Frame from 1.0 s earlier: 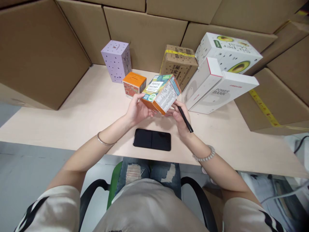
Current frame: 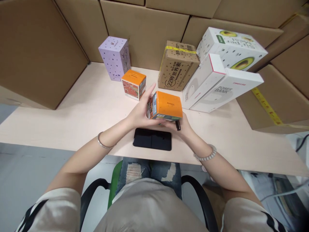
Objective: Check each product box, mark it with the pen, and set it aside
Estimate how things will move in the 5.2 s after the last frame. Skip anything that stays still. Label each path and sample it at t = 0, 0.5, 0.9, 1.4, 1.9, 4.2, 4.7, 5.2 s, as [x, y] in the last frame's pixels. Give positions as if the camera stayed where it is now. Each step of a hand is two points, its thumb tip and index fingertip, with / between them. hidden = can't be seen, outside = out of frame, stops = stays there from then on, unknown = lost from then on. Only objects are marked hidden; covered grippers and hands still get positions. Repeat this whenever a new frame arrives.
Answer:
orange and green Binking box: [165, 106] [163, 105] [167, 111] [168, 118] [168, 115] [150, 98] [153, 92] [156, 89]
black pen: [178, 124] [205, 119] [209, 129] [203, 127] [206, 110] hidden [166, 114] [166, 114]
black smartphone: [152, 139] [152, 139] [152, 139] [152, 139] [152, 139] [171, 105] [154, 126] [147, 136]
left hand: [163, 124]/[155, 84] [162, 117]/[164, 99] [162, 122]/[169, 106] [165, 127]/[173, 105] [163, 124]/[169, 101] [159, 108]/[155, 89] [155, 104]/[143, 83] [155, 99]/[145, 76]
right hand: [158, 121]/[163, 107] [205, 104]/[190, 101] [178, 114]/[181, 119] [170, 117]/[177, 120] [177, 113]/[181, 123] [162, 127]/[180, 97] [162, 141]/[154, 116] [157, 147]/[147, 131]

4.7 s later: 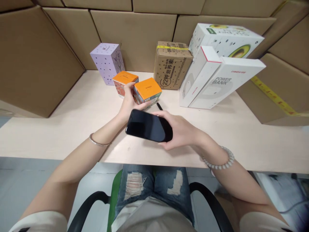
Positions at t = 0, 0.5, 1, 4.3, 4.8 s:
orange and green Binking box: [147, 92] [150, 88] [175, 89] [179, 88] [179, 88]
orange and green Binking box: [124, 82] [124, 82] [124, 82] [165, 94] [163, 94]
black pen: [160, 107] [160, 107] [160, 107] hidden [182, 115]
black smartphone: [149, 126] [144, 139] [144, 139] [147, 140] [147, 140]
left hand: [151, 104]/[136, 83] [151, 99]/[138, 76] [171, 91]/[169, 77] [157, 114]/[154, 81] [154, 105]/[153, 83]
right hand: [160, 143]/[149, 115] [156, 150]/[144, 133] [153, 151]/[143, 132] unknown

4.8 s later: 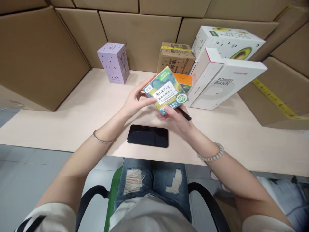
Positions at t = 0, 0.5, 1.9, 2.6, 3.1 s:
orange and green Binking box: [165, 91] [159, 97] [157, 108] [155, 103] [150, 100]
black pen: [183, 113] [174, 119] [197, 122] [176, 98] [164, 118]
left hand: [156, 101]/[156, 81] [157, 94]/[156, 83] [155, 90]/[158, 95] [146, 82]/[152, 91] [136, 75]/[146, 87]
right hand: [162, 105]/[163, 99] [156, 113]/[160, 104] [165, 108]/[169, 111] [163, 105]/[174, 119] [162, 120]/[168, 126]

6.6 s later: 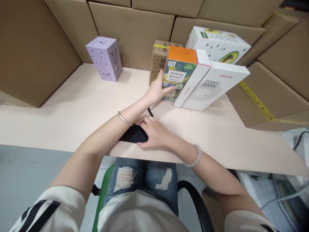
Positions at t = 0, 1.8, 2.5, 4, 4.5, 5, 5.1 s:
purple tea box: [105, 58] [117, 71] [132, 68] [144, 93] [151, 102] [148, 93] [142, 83]
black pen: [151, 113] [149, 111] [169, 132] hidden [171, 127] [175, 122] [177, 121]
black smartphone: [134, 134] [140, 131] stops
left hand: [176, 88]/[171, 69] [121, 82]/[113, 78] [112, 80]/[135, 90] [129, 120]/[127, 76] [136, 122]/[131, 88] [136, 118]/[126, 83] [133, 111]/[124, 78]
right hand: [137, 143]/[136, 126] [154, 117]/[157, 121] [160, 105]/[156, 98] unknown

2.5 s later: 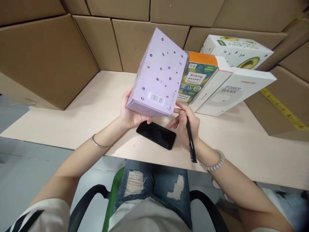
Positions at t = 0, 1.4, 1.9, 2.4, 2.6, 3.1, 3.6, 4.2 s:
purple tea box: [157, 74] [171, 98] [173, 106] [173, 98] [167, 88] [166, 100] [169, 102] [164, 98]
black pen: [190, 137] hidden [188, 131] [194, 127] [196, 126] [211, 125] [180, 132] [174, 135]
left hand: [134, 86]/[153, 95] [147, 123]/[149, 81] [152, 126]/[151, 93] [154, 121]/[146, 88] [153, 114]/[144, 83] [154, 106]/[150, 97] [157, 111]/[153, 97] [154, 103]/[154, 98]

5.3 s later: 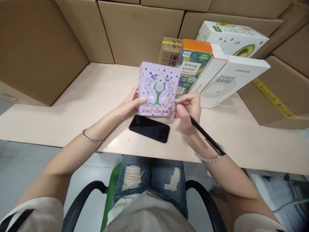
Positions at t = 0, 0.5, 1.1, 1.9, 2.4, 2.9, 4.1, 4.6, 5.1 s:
purple tea box: [158, 90] [161, 92] [162, 92] [135, 73] [136, 75] hidden [142, 76] [141, 78] [149, 78]
black pen: hidden [188, 127] [191, 124] [156, 113] [163, 111] stops
black smartphone: [149, 129] [149, 129] [149, 129] [149, 129] [146, 127] [146, 122] [161, 100] [146, 126] [148, 131]
left hand: [148, 99]/[148, 87] [150, 104]/[148, 86] [151, 105]/[149, 86] [127, 82]/[130, 75] [128, 83]/[128, 74] unknown

